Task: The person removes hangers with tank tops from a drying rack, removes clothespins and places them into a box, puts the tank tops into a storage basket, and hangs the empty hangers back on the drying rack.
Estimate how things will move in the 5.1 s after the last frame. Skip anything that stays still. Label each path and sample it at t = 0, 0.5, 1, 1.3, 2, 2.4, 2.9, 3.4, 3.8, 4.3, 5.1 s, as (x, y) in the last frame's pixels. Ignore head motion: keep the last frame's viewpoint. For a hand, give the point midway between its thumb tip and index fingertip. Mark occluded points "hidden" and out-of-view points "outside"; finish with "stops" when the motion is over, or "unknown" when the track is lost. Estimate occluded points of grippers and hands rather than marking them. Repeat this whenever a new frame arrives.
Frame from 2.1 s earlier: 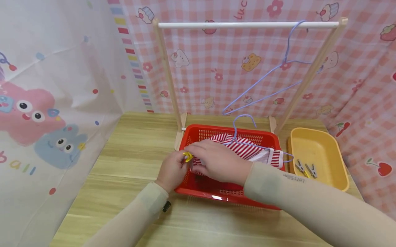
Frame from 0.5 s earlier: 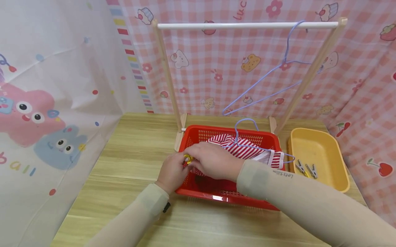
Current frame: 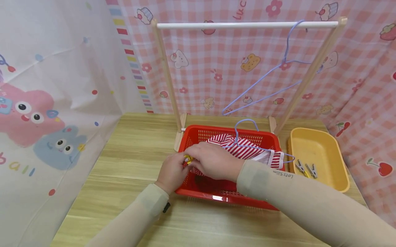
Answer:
red and white striped tank top: (243, 152) (243, 152) (243, 152) (243, 152) (243, 152) (243, 152) (244, 152) (246, 151) (249, 150) (250, 148) (232, 156)
yellow clothespin: (187, 160) (188, 161) (188, 160) (188, 160) (188, 160) (188, 160) (190, 159) (196, 156) (203, 153) (212, 150) (260, 147)
right hand: (188, 160) (189, 161) (189, 161) (189, 161) (191, 161) (193, 161) (191, 160) (195, 156) (201, 153) (209, 151) (252, 147)

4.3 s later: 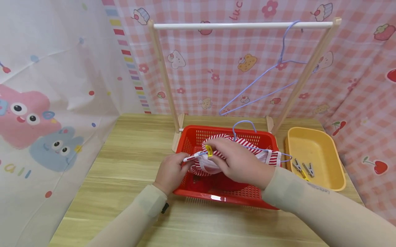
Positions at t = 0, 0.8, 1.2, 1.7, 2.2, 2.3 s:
red and white striped tank top: (247, 148) (230, 156) stops
yellow clothespin: (209, 150) (257, 147) (291, 139) (308, 147) (318, 162) (319, 163)
right hand: (206, 151) (250, 147) (283, 139) (300, 145) (309, 161) (310, 162)

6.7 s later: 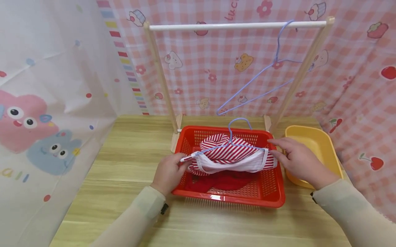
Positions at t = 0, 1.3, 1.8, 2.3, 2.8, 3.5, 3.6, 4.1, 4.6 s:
left hand: (190, 160) (184, 159) (181, 160) (181, 160) (180, 158) (177, 158) (177, 158) (174, 159) (171, 159)
right hand: (265, 147) (257, 148) (257, 147) (258, 147) (260, 148) (262, 147) stops

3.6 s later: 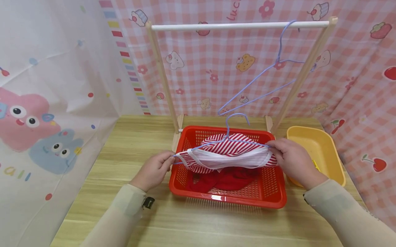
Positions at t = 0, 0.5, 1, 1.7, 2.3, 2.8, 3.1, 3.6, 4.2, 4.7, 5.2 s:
light blue wire hanger: (228, 139) (227, 142) (225, 141) (223, 142) (221, 141) (221, 142) (219, 142) (218, 143) stops
left hand: (178, 158) (176, 159) (173, 159) (171, 159) (170, 158) (169, 158) (168, 158) (167, 157) stops

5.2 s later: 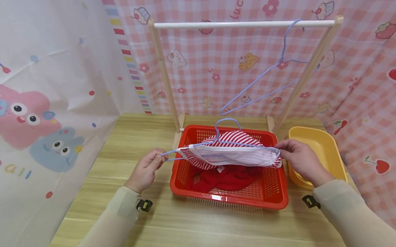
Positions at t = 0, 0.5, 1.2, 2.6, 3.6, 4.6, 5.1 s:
light blue wire hanger: (217, 141) (217, 140) (213, 135) (216, 138) (212, 129) (226, 138) (235, 139)
red and white striped tank top: (230, 152) (230, 152) (231, 149) (228, 151) (229, 149) (225, 165) (225, 166)
left hand: (165, 156) (165, 154) (163, 153) (164, 153) (163, 151) (173, 154) (181, 154)
right hand: (270, 148) (271, 149) (271, 145) (266, 145) (267, 142) (260, 143) (249, 140)

